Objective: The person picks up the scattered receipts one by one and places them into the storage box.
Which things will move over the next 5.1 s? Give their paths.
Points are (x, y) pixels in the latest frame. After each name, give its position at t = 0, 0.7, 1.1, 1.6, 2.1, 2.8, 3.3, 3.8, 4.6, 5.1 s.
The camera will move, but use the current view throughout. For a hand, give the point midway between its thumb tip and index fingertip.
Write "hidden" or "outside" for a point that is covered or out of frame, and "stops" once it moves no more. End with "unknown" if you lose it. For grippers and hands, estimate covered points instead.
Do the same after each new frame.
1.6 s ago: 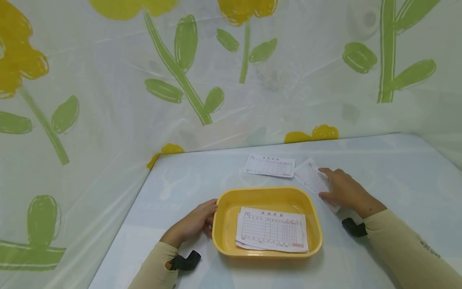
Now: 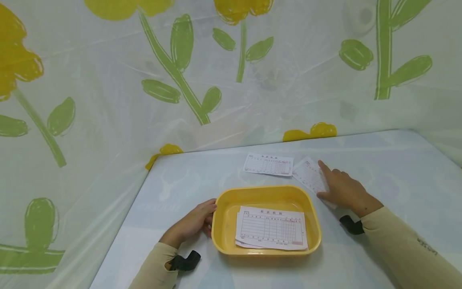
white printed paper receipt: (316, 181) (318, 182) (319, 182) (321, 181) (322, 178) (321, 176) (318, 174) (311, 173) (293, 184) (284, 193)
right hand: (319, 181) (329, 172) (332, 171) (336, 173) (337, 171) (337, 167) (333, 164) (327, 162) (307, 171) (297, 179)

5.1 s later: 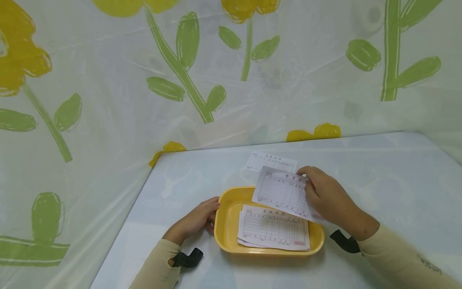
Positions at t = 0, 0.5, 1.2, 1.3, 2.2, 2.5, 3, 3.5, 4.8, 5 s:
white printed paper receipt: (287, 193) (283, 198) (278, 211) (275, 213) (274, 223) stops
right hand: (301, 180) (295, 185) (284, 196) (282, 198) (278, 210) (277, 215) (276, 214) (287, 172) (283, 167) (282, 166)

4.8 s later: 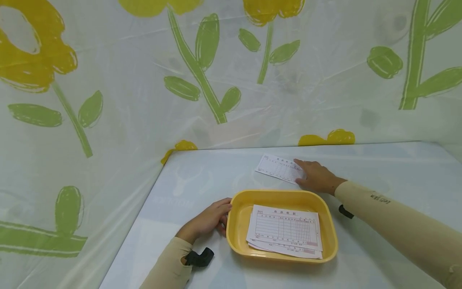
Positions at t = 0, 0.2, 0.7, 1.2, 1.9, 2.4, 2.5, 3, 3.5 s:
white printed paper receipt: (281, 169) (281, 169) (282, 169) (289, 160) (296, 164) (289, 180) (286, 184) (276, 209) (277, 218)
right hand: (295, 171) (295, 171) (300, 162) (309, 153) (320, 159) (315, 174) (312, 178) (296, 197) (290, 208)

